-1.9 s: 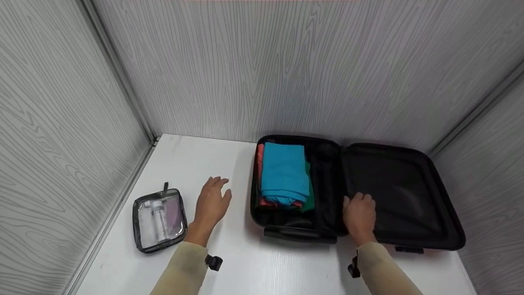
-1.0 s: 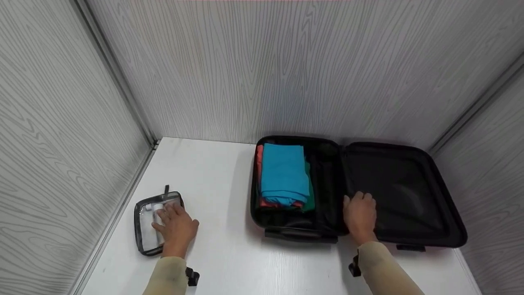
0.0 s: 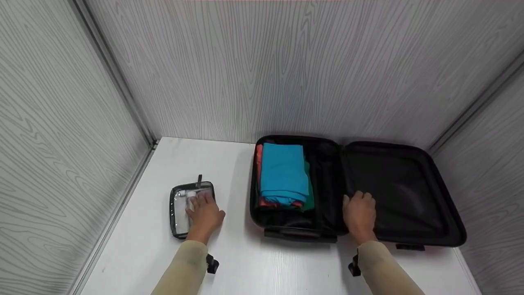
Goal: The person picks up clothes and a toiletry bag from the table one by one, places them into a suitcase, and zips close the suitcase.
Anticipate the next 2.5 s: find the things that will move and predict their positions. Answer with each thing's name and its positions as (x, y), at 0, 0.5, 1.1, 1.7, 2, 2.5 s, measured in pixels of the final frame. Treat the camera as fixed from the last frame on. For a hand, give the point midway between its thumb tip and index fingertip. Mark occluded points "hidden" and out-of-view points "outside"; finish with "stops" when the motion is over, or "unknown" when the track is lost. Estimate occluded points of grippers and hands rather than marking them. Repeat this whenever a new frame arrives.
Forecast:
clear toiletry bag with black trim: (193, 210) (202, 204) (202, 204) (202, 203) (204, 200) (211, 198)
left hand: (211, 197) (216, 193) (189, 198) (186, 202) (186, 197) (193, 195)

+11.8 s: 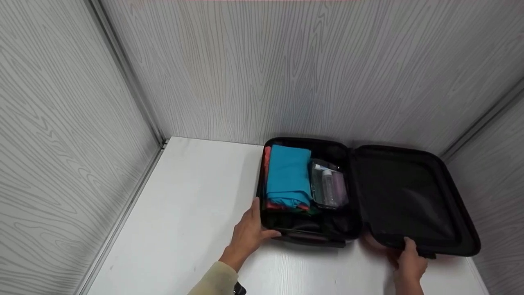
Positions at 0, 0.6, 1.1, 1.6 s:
right hand: (411, 240) (412, 239) (415, 234) (419, 225)

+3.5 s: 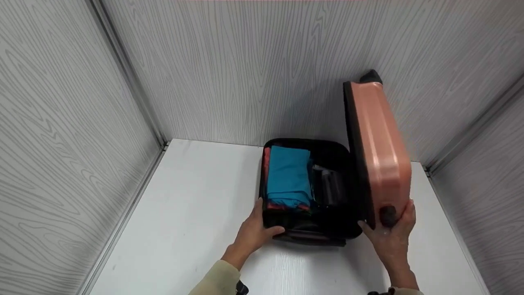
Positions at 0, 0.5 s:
rose-gold hard-shell suitcase: (344, 176) (329, 172)
right hand: (380, 207) (361, 207)

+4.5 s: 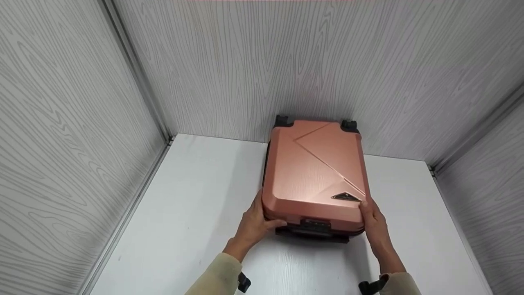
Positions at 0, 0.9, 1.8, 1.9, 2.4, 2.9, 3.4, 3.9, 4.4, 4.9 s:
left hand: (273, 199) (273, 199) (298, 200) (299, 200) (300, 199) (299, 197) stops
right hand: (362, 193) (364, 194) (364, 209) (364, 209) (368, 211) (368, 214) (367, 212) (367, 216) (368, 226) (363, 229)

